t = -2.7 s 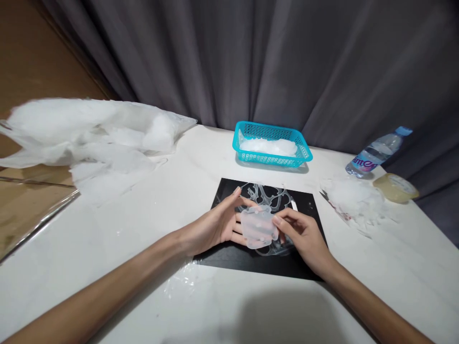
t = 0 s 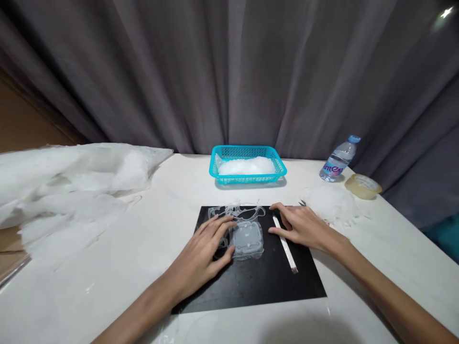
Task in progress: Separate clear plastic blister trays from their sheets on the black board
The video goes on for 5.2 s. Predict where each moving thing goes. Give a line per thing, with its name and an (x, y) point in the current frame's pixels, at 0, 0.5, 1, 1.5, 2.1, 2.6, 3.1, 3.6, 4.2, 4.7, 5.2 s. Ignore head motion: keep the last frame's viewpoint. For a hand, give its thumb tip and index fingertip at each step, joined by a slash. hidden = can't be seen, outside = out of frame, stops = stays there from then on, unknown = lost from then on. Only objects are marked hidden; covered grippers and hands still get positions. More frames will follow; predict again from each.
small translucent plastic tray: (247, 238) (249, 239) (250, 238) (250, 236) (250, 237) (250, 236) (249, 235) (251, 235) (268, 209) (252, 246) (248, 253)
stringy web of plastic trim: (234, 216) (234, 216) (234, 216) (234, 216) (234, 216) (234, 216) (234, 216) (234, 216) (242, 224) (241, 220) (241, 220)
white craft knife: (285, 244) (289, 235) (305, 248) (286, 252) (286, 256) (284, 261) (288, 266) (285, 272) (299, 224) (298, 264) (289, 234)
left hand: (234, 248)/(240, 228) (241, 273)/(259, 260) (241, 273)/(257, 258) (245, 288)/(259, 259) (249, 310)/(259, 257) (251, 319)/(260, 255) (249, 321)/(261, 254) (248, 313)/(261, 255) (247, 308)/(257, 253) (249, 249)/(251, 247) (248, 244)/(247, 248)
right hand: (272, 226)/(270, 212) (288, 226)/(275, 226) (278, 233)/(267, 246) (265, 256)/(260, 255) (265, 259)/(261, 259) (265, 261)/(257, 261) (270, 260)/(256, 258) (265, 261)/(254, 259) (280, 210)/(271, 206) (272, 249)/(260, 232) (296, 223)/(279, 210)

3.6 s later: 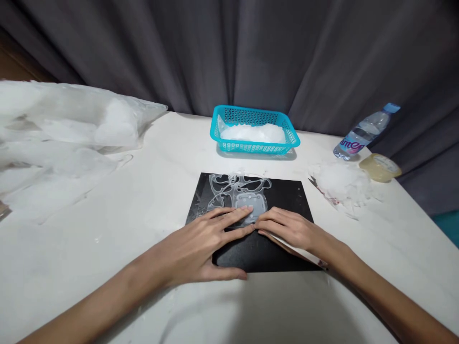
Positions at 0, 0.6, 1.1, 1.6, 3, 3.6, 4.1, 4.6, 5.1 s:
small translucent plastic tray: (251, 206) (274, 180) (253, 217) (248, 224) (226, 217) (229, 224) (234, 229) (240, 239) (217, 209)
stringy web of plastic trim: (233, 187) (243, 193) (242, 189) (242, 189) (246, 210) (245, 205) (246, 203) (246, 202) (241, 211)
white craft knife: (291, 247) (315, 197) (318, 244) (295, 208) (294, 204) stops
left hand: (245, 280)/(261, 226) (243, 275)/(257, 225) (249, 220)/(251, 218) (249, 215)/(247, 219) (230, 193)/(225, 206) (247, 221)/(235, 215) (250, 222)/(245, 217) (253, 228)/(249, 229) (227, 196)/(225, 204)
right hand: (265, 233)/(253, 230) (287, 182)/(277, 176) (276, 222)/(264, 203) (302, 197)/(284, 183) (275, 209)/(274, 203) (257, 229)/(256, 234) (260, 227)/(259, 209) (261, 232)/(253, 232) (263, 231)/(256, 235)

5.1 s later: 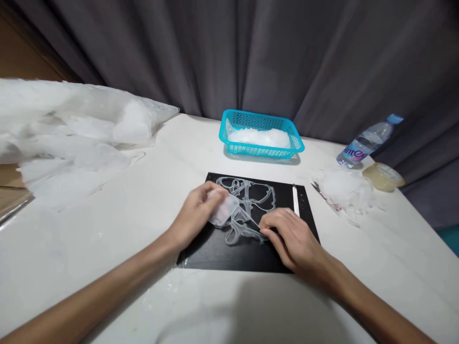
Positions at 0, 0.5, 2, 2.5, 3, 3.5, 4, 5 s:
small translucent plastic tray: (223, 207) (236, 231) (234, 228) (241, 230) (250, 231) (260, 234) (263, 232) hidden
stringy web of plastic trim: (246, 210) (248, 203) (259, 215) (345, 178) hidden hidden hidden hidden
left hand: (233, 196)/(230, 204) (250, 218)/(241, 212) (248, 209)/(244, 219) (245, 213)/(247, 219) (250, 218)/(248, 220) (253, 229)/(252, 233) (250, 238)/(265, 229) (140, 155)/(124, 140)
right hand: (266, 231)/(260, 234) (264, 229)/(258, 207) (262, 224)/(264, 200) (350, 171)/(347, 179) (265, 232)/(261, 219) (273, 232)/(264, 232) (277, 234)/(267, 230) (293, 196)/(302, 183)

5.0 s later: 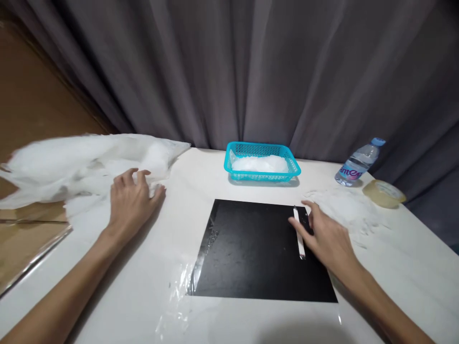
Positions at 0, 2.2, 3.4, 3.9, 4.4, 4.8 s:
translucent sheet of molded trays: (143, 156) (143, 156) (143, 156) (124, 164) (116, 152) (108, 139)
left hand: (163, 186)/(152, 174) (99, 183)/(78, 186) (126, 186)/(102, 200) (90, 139)/(81, 130) unknown
right hand: (296, 218)/(304, 204) (295, 227)/(285, 215) stops

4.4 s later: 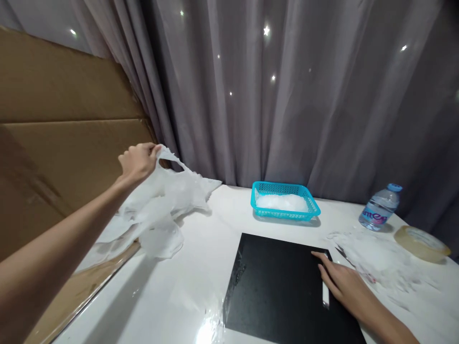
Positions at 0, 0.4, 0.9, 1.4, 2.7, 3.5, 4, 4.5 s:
translucent sheet of molded trays: (182, 186) (182, 178) (224, 203) (263, 217) (273, 261) (277, 263) stops
right hand: (321, 265)/(311, 253) (321, 265)/(311, 254) (316, 262)/(311, 257) (274, 209)/(268, 205) (293, 224)/(294, 233) (295, 236)/(295, 239) (290, 230)/(297, 236) (291, 237)/(286, 234)

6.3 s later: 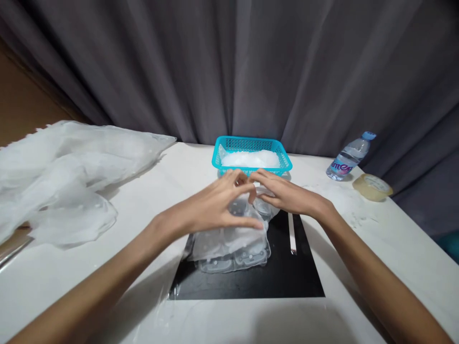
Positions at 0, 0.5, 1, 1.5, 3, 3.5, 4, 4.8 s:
translucent sheet of molded trays: (234, 236) (247, 232) (234, 241) (235, 239) (242, 235) (244, 231) (243, 209) (246, 226)
left hand: (258, 223)/(251, 200) (255, 232)/(256, 227) (255, 217)/(253, 225) (248, 208)/(247, 218) (248, 225)/(244, 219) (250, 218)/(248, 220) (229, 208)/(221, 212) (255, 208)/(244, 206)
right hand: (260, 196)/(244, 188) (273, 193)/(253, 188) (253, 224)/(251, 221) (246, 218)/(249, 219) (252, 226)/(249, 222) (251, 214)/(257, 220) (262, 227)/(265, 232) (252, 200)/(247, 197)

